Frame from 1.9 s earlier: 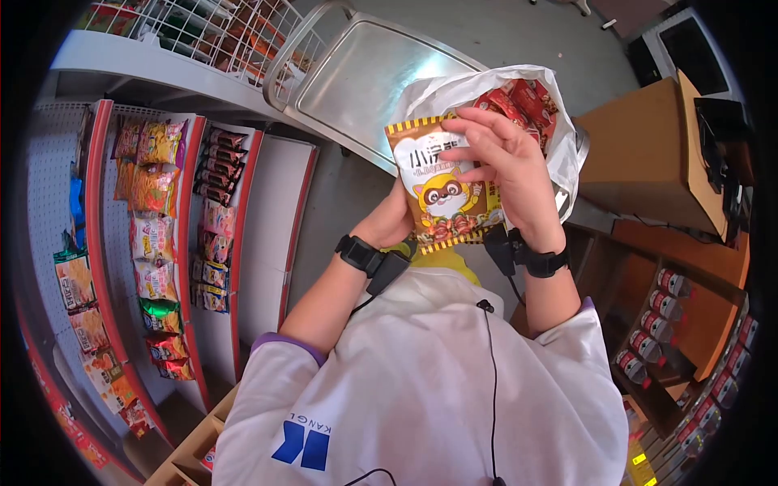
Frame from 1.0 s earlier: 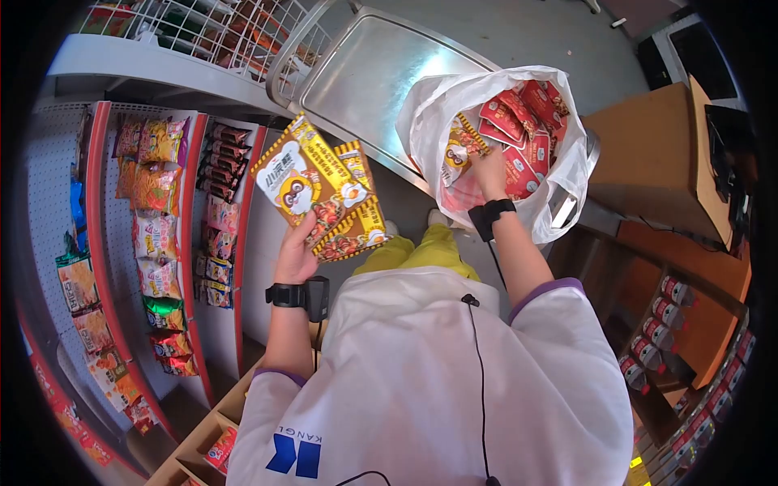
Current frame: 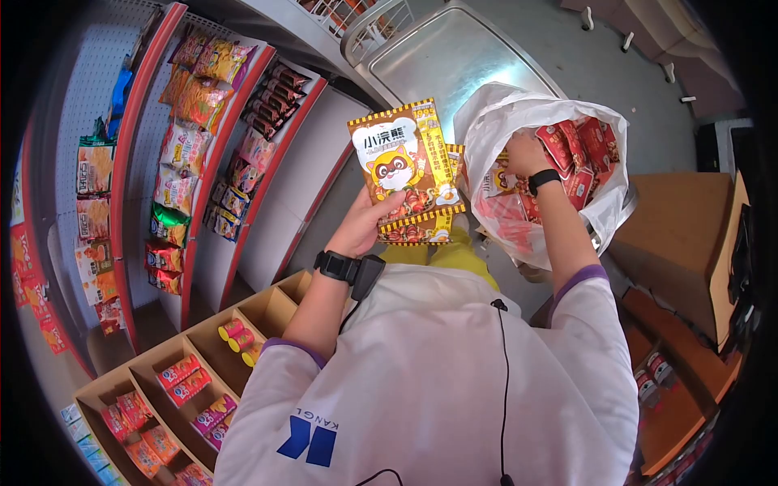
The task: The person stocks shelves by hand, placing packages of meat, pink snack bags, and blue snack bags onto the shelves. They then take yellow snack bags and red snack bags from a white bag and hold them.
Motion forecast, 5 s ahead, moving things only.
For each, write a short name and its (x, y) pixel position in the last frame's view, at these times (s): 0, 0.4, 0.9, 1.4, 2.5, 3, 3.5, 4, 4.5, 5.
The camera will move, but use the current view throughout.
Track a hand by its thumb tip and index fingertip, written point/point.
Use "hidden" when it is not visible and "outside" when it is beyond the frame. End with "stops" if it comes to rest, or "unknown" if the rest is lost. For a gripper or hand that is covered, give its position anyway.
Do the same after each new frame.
stack of yellow raccoon snack bags: (407, 170) (408, 178) (378, 220) (298, 269) (276, 233) (267, 253) (242, 298) (211, 273) (220, 248) (223, 246)
yellow raccoon snack bag: (500, 177) (564, 173) (461, 190) (342, 227) (323, 266) (318, 276) (281, 305) (227, 277) (227, 253) (227, 250)
left hand: (404, 193)/(401, 170) (409, 209)/(405, 179) (378, 264)/(378, 202) (288, 277)/(296, 250) (291, 271)/(285, 246) (289, 286)/(283, 265) (267, 309)/(265, 299) (216, 280)/(219, 277) (211, 252)/(212, 249) (215, 245)/(211, 243)
right hand: (509, 168)/(508, 147) (572, 186)/(580, 165) (469, 216)/(460, 190) (331, 254)/(333, 234) (320, 273)/(315, 232) (316, 281)/(307, 248) (301, 290)/(291, 264) (335, 281)/(338, 273) (346, 299)/(349, 294) (352, 298)/(355, 294)

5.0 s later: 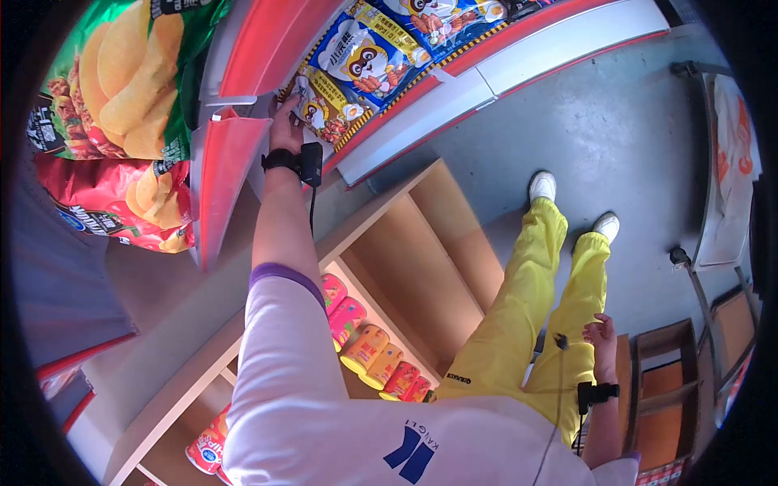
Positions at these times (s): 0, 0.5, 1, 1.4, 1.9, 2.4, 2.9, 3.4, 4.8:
left hand: (296, 99)/(284, 90) (348, 183)/(323, 180) (624, 354)/(624, 327) (665, 342)/(666, 319) (747, 270)/(747, 249) unknown
right hand: (592, 326)/(595, 317) (607, 335)/(610, 326) (658, 368)/(657, 362) (691, 400)/(692, 395) unknown

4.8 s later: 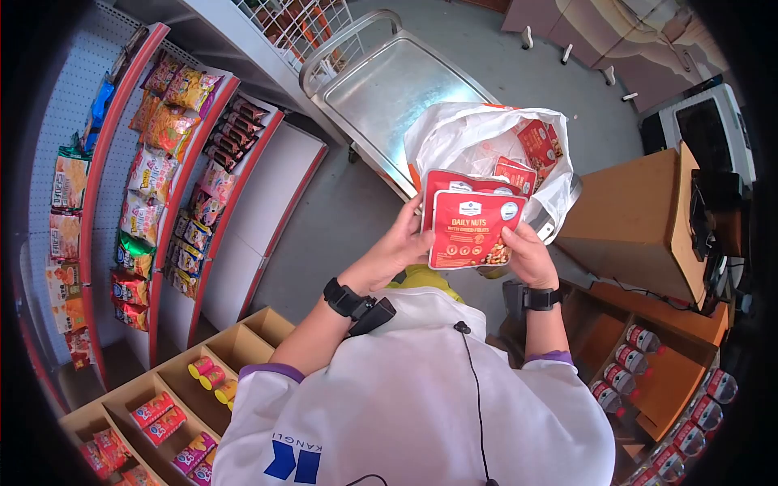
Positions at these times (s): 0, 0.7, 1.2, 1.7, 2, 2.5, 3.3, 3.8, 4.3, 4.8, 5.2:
stack of red Daily Nuts packets: (472, 221) hidden hidden (372, 247) (377, 253) (361, 233) (326, 281) (306, 272) (300, 260) (288, 246) (310, 270)
bunch of red nut packets: (514, 176) (514, 176) (492, 198) (493, 199) (502, 188) (379, 271) (353, 248) (317, 248) (327, 239) (325, 232) (329, 232)
right hand: (507, 226)/(490, 210) (481, 189)/(485, 160) (506, 196)/(512, 160) (507, 193)/(497, 172) (524, 175)/(518, 164) (449, 274)/(445, 271) (410, 217)/(392, 200) (365, 232)/(371, 199) (379, 224)/(379, 199) (383, 224)/(385, 196) (384, 214)/(388, 190)

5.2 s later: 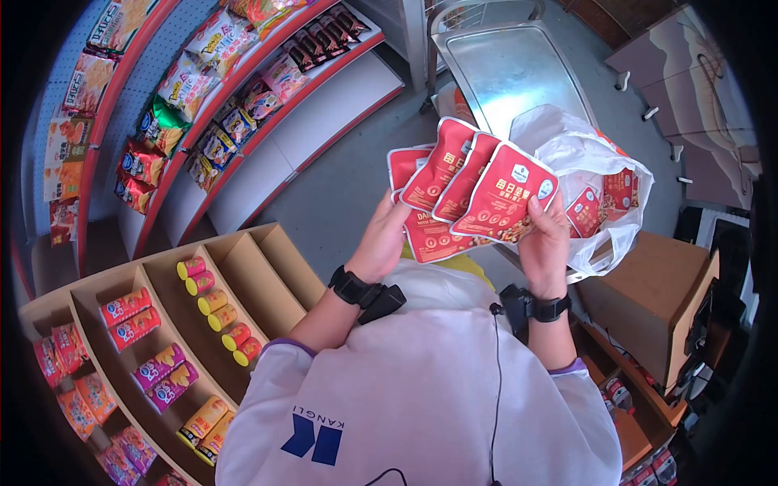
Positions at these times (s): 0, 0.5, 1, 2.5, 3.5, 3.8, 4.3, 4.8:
stack of red Daily Nuts packets: (428, 216) (432, 239) (427, 252) (455, 253) (447, 245) (454, 242) (444, 240) (441, 237)
bunch of red nut packets: (492, 190) (493, 197) (471, 228) (501, 207) (512, 212) (514, 190) (500, 192) (501, 206)
left hand: (408, 190)/(416, 172) (407, 195)/(426, 189) (400, 197)/(417, 190) (450, 256)/(440, 188) (429, 210)/(441, 197) (425, 194)/(443, 190) (411, 190)/(437, 191) (432, 212)/(435, 190)
right hand: (537, 195)/(537, 172) (529, 189)/(529, 168) (502, 220)/(509, 199) (537, 210)/(537, 197) (547, 209)/(548, 191) (553, 184)/(552, 167) (534, 183)/(537, 164) (534, 189)/(535, 170)

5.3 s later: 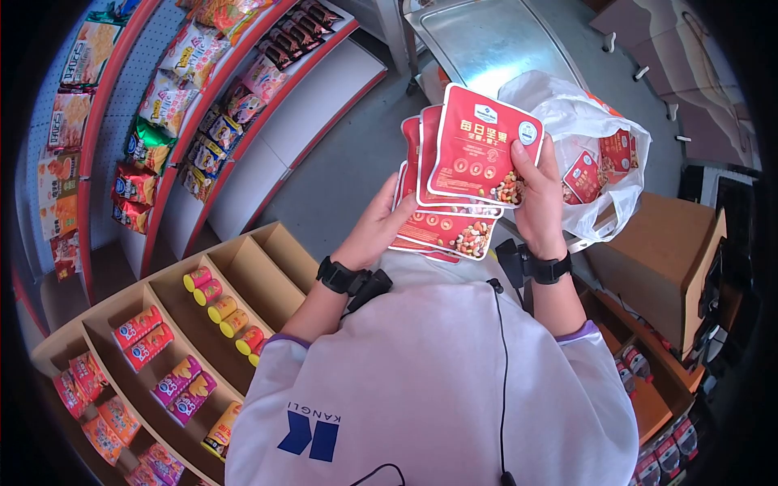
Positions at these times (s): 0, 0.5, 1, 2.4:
stack of red Daily Nuts packets: (442, 222) (436, 228) (430, 227) (294, 221)
bunch of red nut packets: (483, 148) (473, 156) (456, 155) (280, 174)
left hand: (416, 195)/(417, 168) (399, 195)/(410, 178) (406, 202)/(391, 159) (267, 210)/(275, 194)
right hand: (523, 142)/(521, 133) (508, 149)/(511, 144) (489, 150)/(496, 140) (323, 157)/(332, 125)

